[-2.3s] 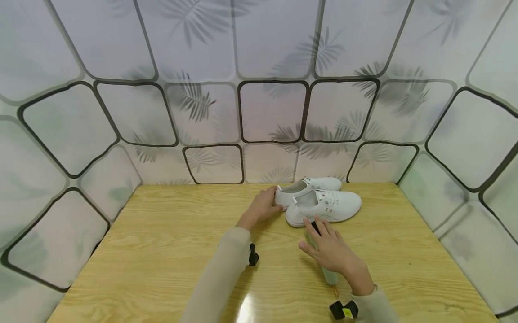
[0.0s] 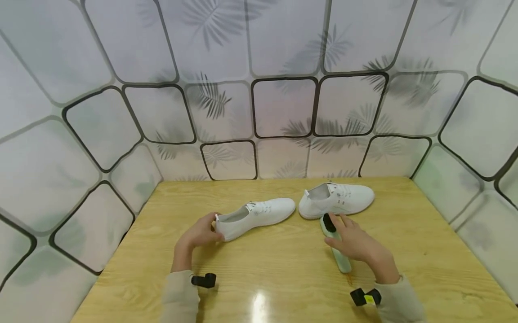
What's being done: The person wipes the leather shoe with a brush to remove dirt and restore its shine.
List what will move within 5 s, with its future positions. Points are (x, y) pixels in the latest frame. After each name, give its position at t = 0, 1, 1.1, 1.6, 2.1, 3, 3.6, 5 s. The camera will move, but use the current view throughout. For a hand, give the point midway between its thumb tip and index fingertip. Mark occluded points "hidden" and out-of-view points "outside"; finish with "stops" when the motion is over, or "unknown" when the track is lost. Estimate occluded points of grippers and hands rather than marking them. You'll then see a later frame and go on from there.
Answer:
white leather shoe: (255, 217) (255, 230) (257, 231) (262, 230) (272, 237) (275, 228) (278, 224) (279, 220)
pale green shoe brush: (335, 244) (335, 244) (335, 244) (335, 244) (335, 244) (335, 244) (334, 243) (333, 214)
left hand: (225, 228) (219, 233) (221, 233) (231, 233) (240, 238) (244, 235) (247, 230) (245, 216)
right hand: (325, 225) (326, 225) (327, 225) (327, 225) (329, 227) (330, 226) (333, 236) (330, 218)

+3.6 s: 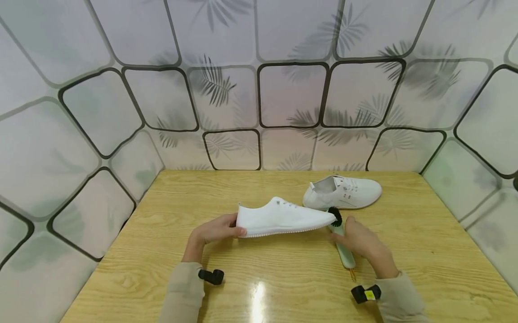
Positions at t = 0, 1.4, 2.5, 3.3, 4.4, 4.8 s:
white leather shoe: (282, 219) (285, 215) (293, 214) stops
pale green shoe brush: (341, 240) (344, 211) (269, 219) (270, 225) stops
left hand: (249, 223) (248, 208) (259, 219) stops
right hand: (338, 231) (336, 214) (270, 215) (268, 222) stops

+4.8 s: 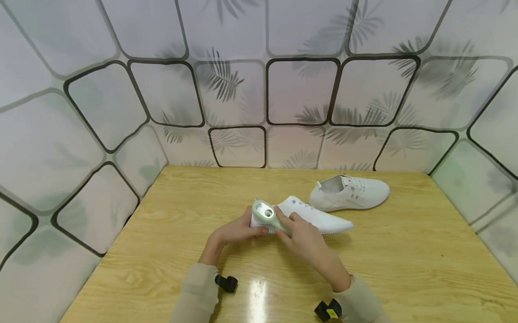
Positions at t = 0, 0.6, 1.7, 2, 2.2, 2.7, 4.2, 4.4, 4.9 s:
pale green shoe brush: (278, 223) (280, 224) (284, 223) (289, 222) (286, 224) (288, 225) (290, 223) (296, 223) (297, 220)
right hand: (276, 219) (278, 220) (283, 219) (286, 218) (284, 220) (284, 221) (288, 218) (291, 218) (293, 216)

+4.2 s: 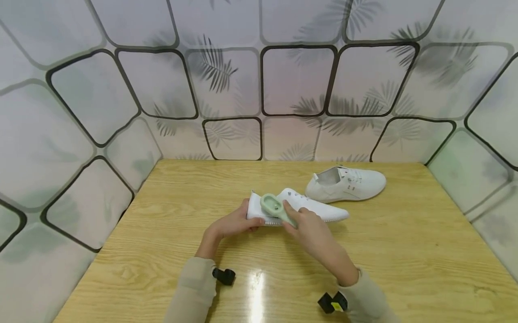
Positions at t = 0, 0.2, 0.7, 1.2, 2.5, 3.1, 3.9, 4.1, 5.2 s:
pale green shoe brush: (287, 217) (292, 217) (293, 213) (293, 212) (290, 218) (297, 215) (296, 217) (294, 214) (297, 218)
right hand: (284, 212) (288, 212) (289, 210) (289, 209) (287, 213) (291, 211) (292, 212) (291, 210) (295, 214)

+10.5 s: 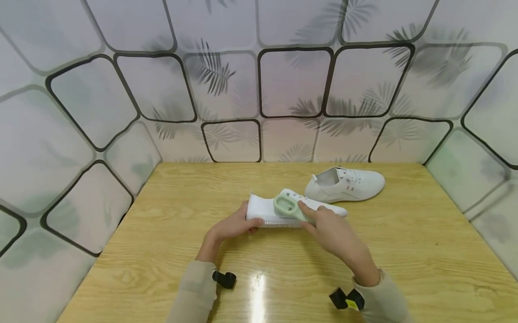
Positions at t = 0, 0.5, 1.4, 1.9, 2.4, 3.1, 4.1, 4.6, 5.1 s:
pale green shoe brush: (302, 215) (300, 217) (300, 218) (302, 220) (309, 217) (301, 215) (306, 218) (310, 217) (314, 216)
right hand: (300, 213) (299, 215) (299, 215) (300, 217) (304, 215) (301, 213) (304, 214) (308, 214) (312, 213)

